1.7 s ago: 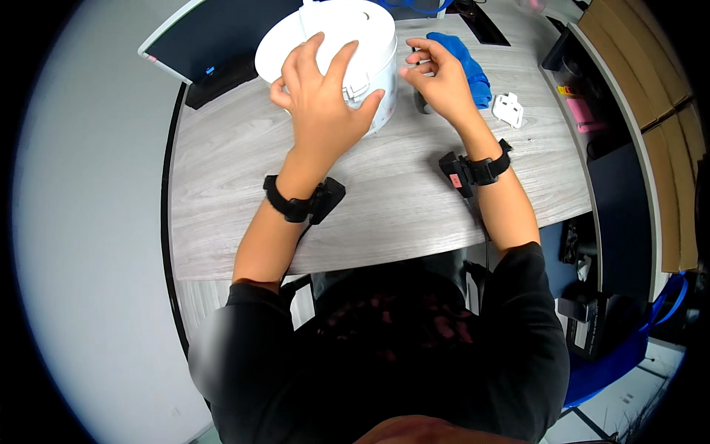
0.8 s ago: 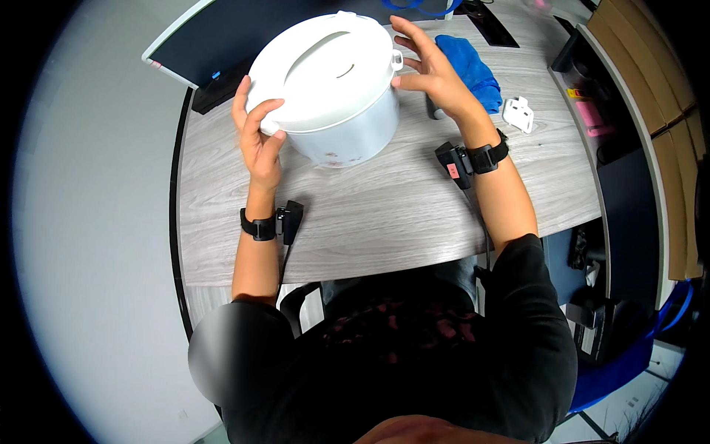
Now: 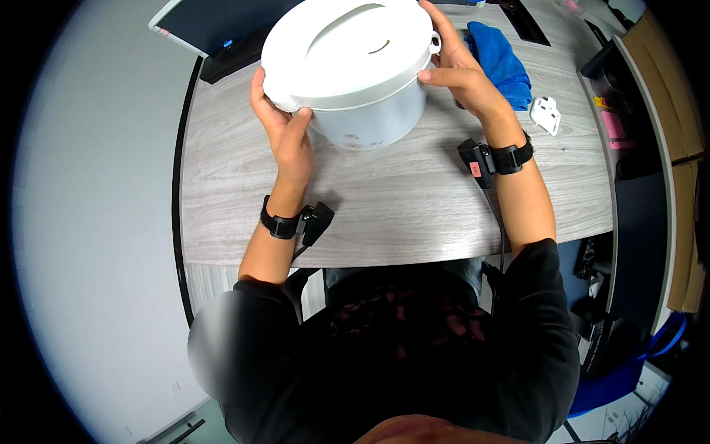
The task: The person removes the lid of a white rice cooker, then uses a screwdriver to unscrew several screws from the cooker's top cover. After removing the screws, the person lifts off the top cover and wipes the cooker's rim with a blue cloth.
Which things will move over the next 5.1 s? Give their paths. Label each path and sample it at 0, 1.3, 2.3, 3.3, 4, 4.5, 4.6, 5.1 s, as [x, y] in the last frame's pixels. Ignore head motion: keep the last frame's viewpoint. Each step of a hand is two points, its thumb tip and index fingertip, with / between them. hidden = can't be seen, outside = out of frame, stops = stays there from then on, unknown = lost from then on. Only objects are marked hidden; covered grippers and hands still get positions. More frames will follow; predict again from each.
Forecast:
left hand: [309, 112]/[262, 65] [301, 108]/[271, 55] [299, 104]/[262, 49] [281, 90]/[266, 29] [301, 99]/[267, 26] [288, 97]/[269, 26] stops
right hand: [417, 81]/[419, 3] [419, 76]/[418, 1] [414, 77]/outside [414, 93]/[424, 4] [416, 92]/[423, 4] [429, 88]/[427, 7] stops

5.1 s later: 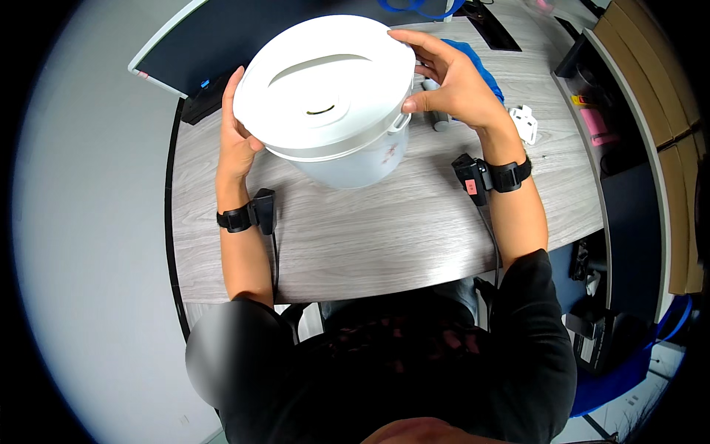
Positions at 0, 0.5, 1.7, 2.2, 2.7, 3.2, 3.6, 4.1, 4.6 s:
white rice cooker body: [347, 159] [349, 154] [353, 147] [343, 113] stops
white rice cooker lid: [324, 83] [331, 78] [338, 65] [298, 54] [162, 170] [218, 201] [221, 200] [211, 204] [211, 204]
left hand: [267, 146]/[241, 69] [282, 137]/[246, 67] [285, 124]/[250, 66] [235, 116]/[223, 61] [135, 202]/[159, 184] [197, 223]/[194, 215] [199, 218]/[192, 213] [240, 216]/[235, 190] [417, 207]/[416, 157]
right hand: [400, 117]/[389, 36] [407, 102]/[399, 27] [412, 54]/[407, 15] [393, 31]/outside [196, 155]/[191, 117] [243, 174]/[251, 176] [243, 177]/[253, 176] [342, 207]/[344, 203] [431, 127]/[453, 109]

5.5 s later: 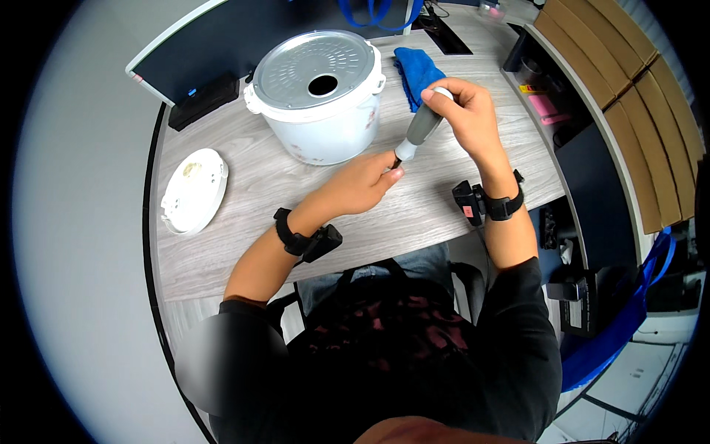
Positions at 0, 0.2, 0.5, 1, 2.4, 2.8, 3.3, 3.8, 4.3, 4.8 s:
white rice cooker body: [317, 98] [317, 98] [317, 98] [311, 98] [329, 88] stops
gray-handled screwdriver: [415, 135] [389, 128] [361, 104] [352, 97] [331, 30] [327, 35] [315, 30] [320, 24] [319, 22] [316, 27]
left hand: [396, 176]/[400, 161] [378, 169]/[384, 167] [359, 164]/[363, 160] [293, 122]/[291, 102] [331, 78]/[334, 69] [330, 82]/[331, 77] [329, 82]/[334, 74] [332, 84]/[330, 82] [334, 86]/[332, 81] [327, 80]/[334, 75]
right hand: [421, 93]/[422, 98] [398, 78]/[388, 83] [343, 118]/[336, 116] [331, 116]/[332, 97] outside/[320, 11] [295, 1]/[310, 10] [299, 16]/[293, 24] [296, 34]/[313, 21] [298, 31]/[303, 20] [306, 13]/[314, 0]

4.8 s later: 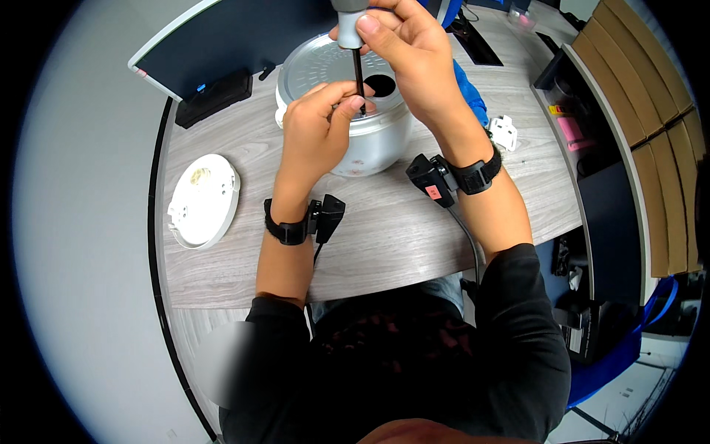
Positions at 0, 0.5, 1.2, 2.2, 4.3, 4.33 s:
gray-handled screwdriver: [352, 38] [361, 36] [363, 41] [364, 53] stops
left hand: [359, 99]/[367, 93] [363, 113]/[364, 96] [358, 124]/[358, 109] stops
right hand: [340, 19]/[350, 3] [351, 26]/outside [331, 36]/[337, 10] [342, 24]/[336, 4] [328, 35]/[334, 15] [330, 38]/[334, 16]

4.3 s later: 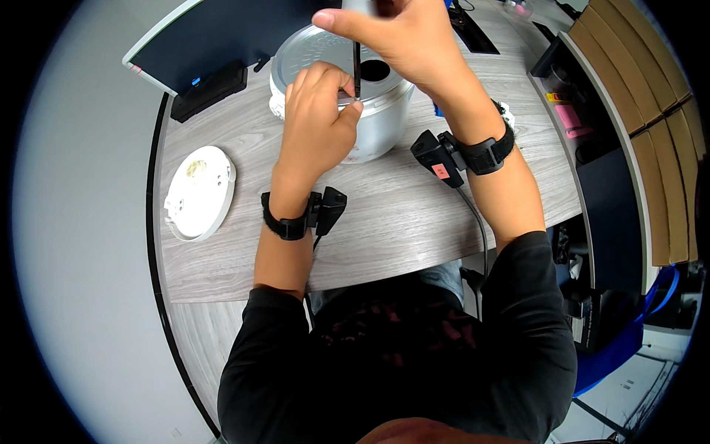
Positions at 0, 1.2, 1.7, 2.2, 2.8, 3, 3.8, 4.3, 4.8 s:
gray-handled screwdriver: [356, 37] [353, 33] [351, 30] [361, 28] [370, 31] [403, 41] [551, 137] [534, 147] [532, 142]
left hand: [356, 105]/[350, 94] [354, 104]/[348, 92] [354, 104]/[349, 91] [357, 100]/[349, 91] [357, 96]/[351, 86] [368, 107]/[363, 99] [480, 153]/[478, 151] [488, 139]/[487, 136] [475, 155]/[468, 143]
right hand: [324, 22]/[328, 1] [329, 26]/[340, 7] [330, 22]/outside [336, 4]/outside outside outside [549, 127]/[557, 124] [527, 142]/[534, 135] [528, 132]/[531, 127]

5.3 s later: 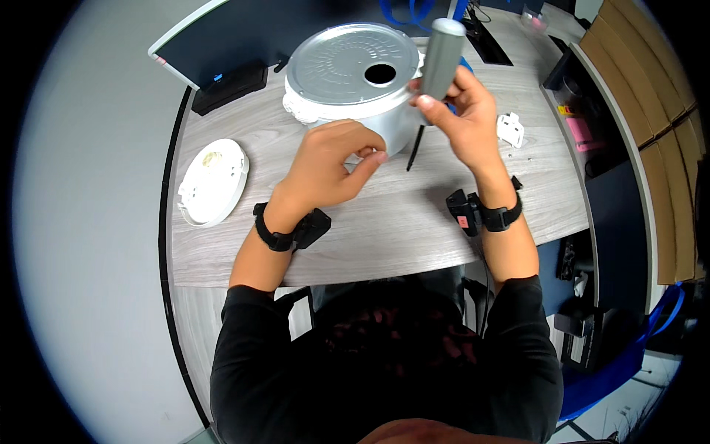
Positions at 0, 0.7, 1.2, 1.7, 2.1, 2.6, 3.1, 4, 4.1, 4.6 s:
gray-handled screwdriver: [432, 89] [413, 85] [426, 72] [389, 33] [377, 29] [374, 28] [381, 18] [359, 27] [374, 23] [366, 24]
left hand: [382, 156]/[378, 154] [323, 122]/[323, 92] [379, 143]/[365, 108] [375, 112]/[376, 94] [369, 92]/[376, 88] [369, 94]/[375, 86] [375, 97]/[371, 90] stops
right hand: [415, 100]/[418, 71] [395, 95]/[395, 71] [409, 62]/[408, 45] [375, 4]/outside [358, 2]/outside [364, 22]/[359, 0] [345, 31]/[355, 12] [341, 32]/[340, 4] [336, 37]/[343, 12] [340, 36]/[348, 19]

